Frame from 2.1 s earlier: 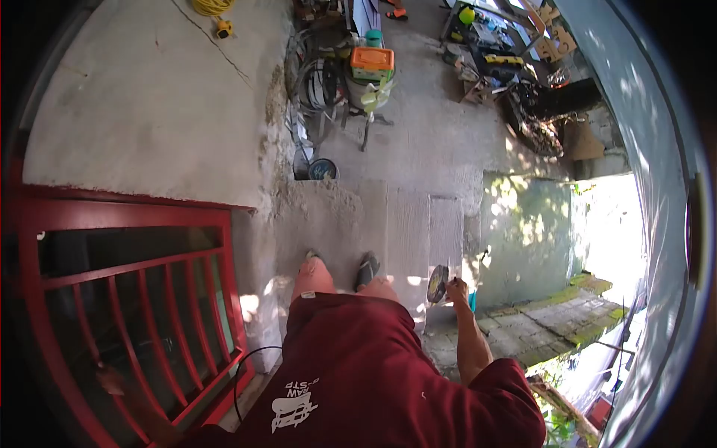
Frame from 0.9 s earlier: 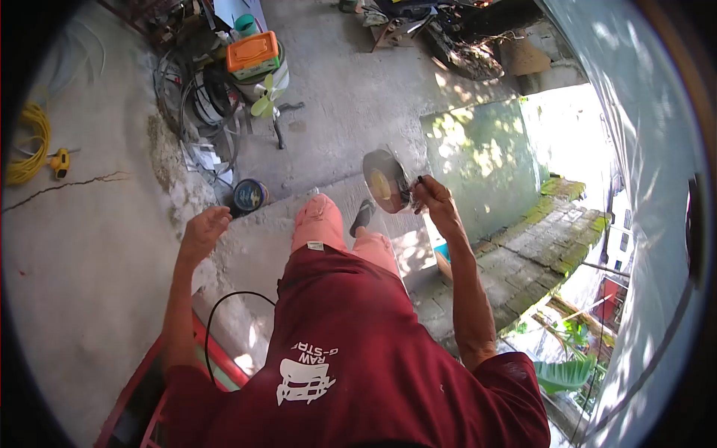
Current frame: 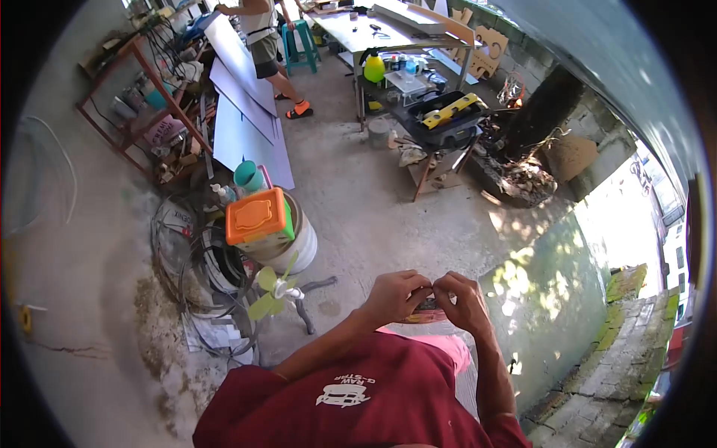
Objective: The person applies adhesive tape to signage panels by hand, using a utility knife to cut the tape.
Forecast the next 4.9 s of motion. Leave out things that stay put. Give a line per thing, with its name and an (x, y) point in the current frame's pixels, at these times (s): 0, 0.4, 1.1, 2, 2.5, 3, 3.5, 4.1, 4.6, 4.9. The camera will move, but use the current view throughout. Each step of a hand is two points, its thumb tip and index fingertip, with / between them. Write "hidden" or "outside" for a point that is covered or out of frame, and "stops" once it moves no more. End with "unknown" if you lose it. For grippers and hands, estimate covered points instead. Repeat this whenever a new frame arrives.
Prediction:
black foam tape roll: (426, 307) (366, 179) (333, 88) (296, 47) (277, 55) (267, 44) (271, 33) (266, 30) (262, 28) (256, 24)
clear plastic wrapper: hidden hidden hidden (305, 43) (297, 38) (267, 44) (266, 32) (264, 27) (259, 31) (254, 26)
left hand: (429, 293)/(427, 286) (362, 175)/(359, 171) (330, 90)/(329, 89) (287, 48)/(287, 48) (258, 51)/(260, 53) (258, 43)/(258, 44) (261, 35)/(259, 41) (258, 30)/(264, 30) (256, 28)/(262, 27) (252, 25)/(256, 23)
right hand: (438, 293)/(436, 291) (370, 172)/(370, 174) (335, 83)/(336, 85) (308, 36)/(309, 36) (313, 29)/(315, 31) (277, 37)/(278, 39) (275, 30)/(277, 32) (270, 22)/(270, 24) (277, 18)/(278, 20) (275, 15)/(275, 17)

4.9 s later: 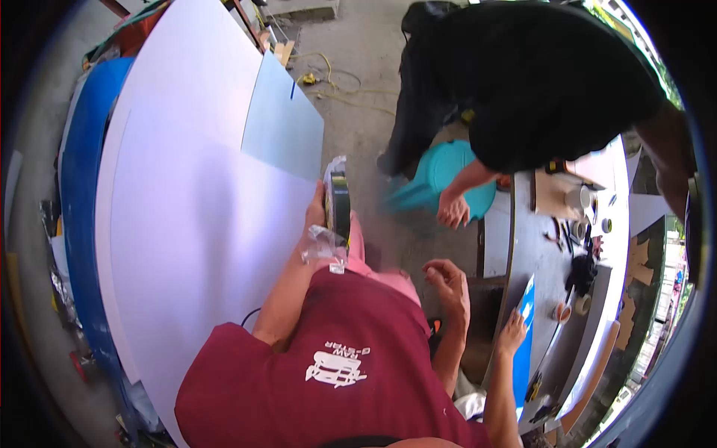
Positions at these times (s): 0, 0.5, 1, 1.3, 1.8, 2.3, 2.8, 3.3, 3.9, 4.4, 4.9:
black foam tape roll: (338, 206) (332, 76) (324, 20) outside outside outside outside outside outside outside outside
clear plastic wrapper: (326, 244) (327, 91) (317, 30) outside outside outside outside outside outside outside outside
left hand: (321, 183)/(340, 193) (311, 63)/(328, 66) (307, 10)/(319, 18) outside outside outside outside outside outside outside outside
right hand: (431, 271)/(428, 267) (362, 58)/(361, 62) outside outside outside outside outside outside outside outside outside

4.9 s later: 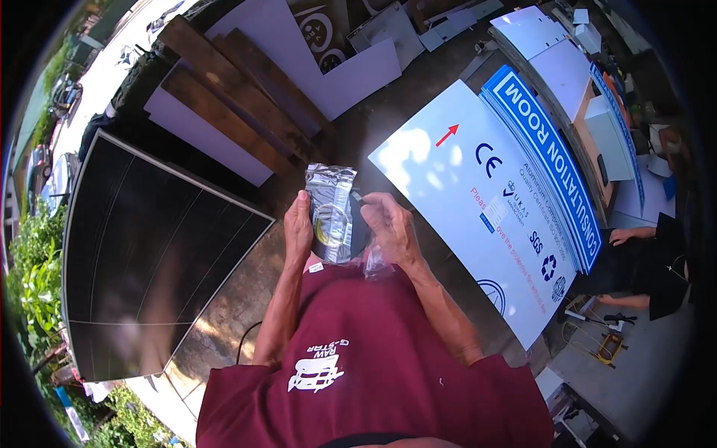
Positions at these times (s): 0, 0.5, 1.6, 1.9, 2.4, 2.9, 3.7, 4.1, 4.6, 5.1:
black foam tape roll: (337, 226) (370, 144) (486, 104) (492, 94) (495, 99) (506, 63) (496, 4) (534, 38) (541, 55) (541, 55)
clear plastic wrapper: (332, 202) (370, 106) (503, 70) (508, 64) (514, 70) (511, 45) (469, 1) outside outside outside
left hand: (301, 192)/(322, 196) (348, 93)/(351, 100) (503, 73)/(494, 73) (504, 66)/(501, 66) (503, 73)/(501, 71) (509, 43)/(506, 42) outside outside outside outside/(536, 3)
right hand: (363, 209)/(369, 198) (388, 124)/(394, 123) (484, 77)/(501, 85) (496, 69)/(507, 78) (504, 73)/(508, 84) (512, 40)/(521, 49) outside (549, 29)/(547, 30) (535, 33)/(525, 41) (540, 1)/(538, 3)

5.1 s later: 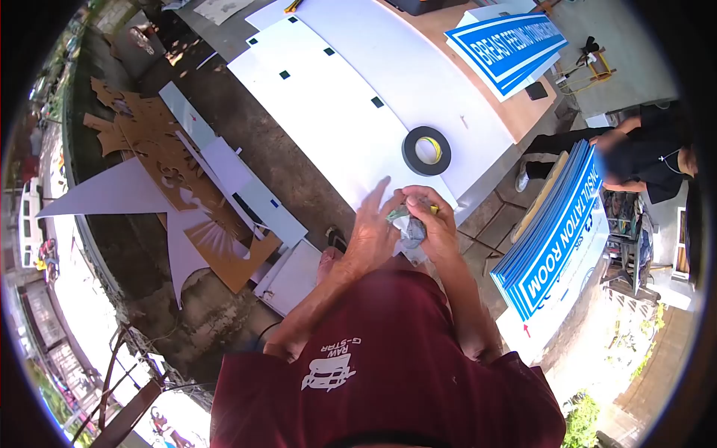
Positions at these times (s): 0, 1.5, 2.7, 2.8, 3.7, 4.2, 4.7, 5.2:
black foam tape roll: (426, 151) (426, 151) (426, 151) (426, 151) (420, 136) (366, 110) (368, 96) (400, 109)
left hand: (395, 227)/(401, 190) (497, 185)/(497, 170) (497, 187)/(498, 171) (496, 186)/(499, 172) (365, 126)/(366, 129) (350, 72)/(361, 88) (338, 100)/(356, 89) (369, 126)/(388, 105)
right hand: (417, 195)/(406, 187) (482, 211)/(469, 215) (456, 217)/(450, 217) (468, 231)/(463, 230) (416, 150)/(426, 142) (394, 132)/(393, 124) (388, 102)/(398, 99) (398, 126)/(422, 111)

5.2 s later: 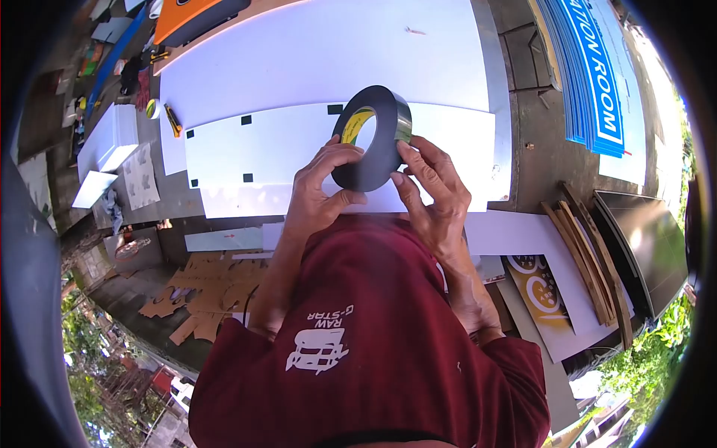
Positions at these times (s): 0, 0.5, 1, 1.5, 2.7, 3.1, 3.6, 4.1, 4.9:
black foam tape roll: (371, 139) (374, 125) (323, 118) (300, 126) (269, 158) (269, 163) (271, 167) (269, 171) (273, 174)
left hand: (371, 199)/(360, 159) (370, 184)/(364, 146) (316, 174)/(307, 140) (288, 188)/(282, 145) (254, 190)/(256, 154) (255, 190)/(256, 157) (258, 195)/(259, 164) (257, 197)/(258, 167) (228, 163)/(259, 156)
right hand: (395, 177)/(400, 143) (397, 171)/(402, 154) (332, 164)/(352, 122) (298, 160)/(311, 126) (301, 166)/(288, 136) (307, 167)/(291, 144) (307, 166)/(293, 155) (297, 169)/(290, 160) (290, 188)/(280, 158)

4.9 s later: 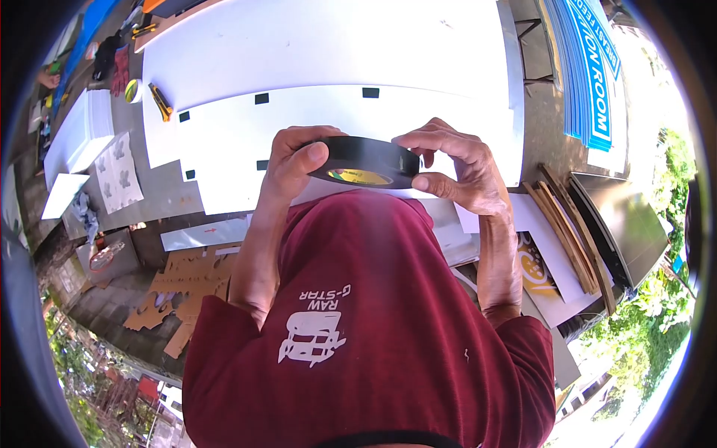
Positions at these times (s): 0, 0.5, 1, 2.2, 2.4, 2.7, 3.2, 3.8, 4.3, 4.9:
black foam tape roll: (363, 162) (358, 178) (363, 184) (375, 188) (373, 186) (369, 180) (356, 163) (355, 176) (346, 174) (337, 168)
left hand: (321, 146)/(347, 140) (315, 112)/(349, 128) (340, 109)/(369, 135) (386, 127)/(386, 156) (383, 123)/(386, 154) (383, 119)/(396, 144) (363, 176)/(364, 140) (360, 182)/(361, 147) (334, 156)/(344, 137) (306, 142)/(322, 122)
right hand: (409, 182)/(400, 148) (395, 181)/(384, 142) (398, 191)/(379, 151) (419, 176)/(397, 180) (419, 175)/(391, 172) (405, 188)/(385, 154) (393, 180)/(388, 138) (407, 161)/(403, 155) (435, 158)/(429, 152) (454, 148)/(452, 152)

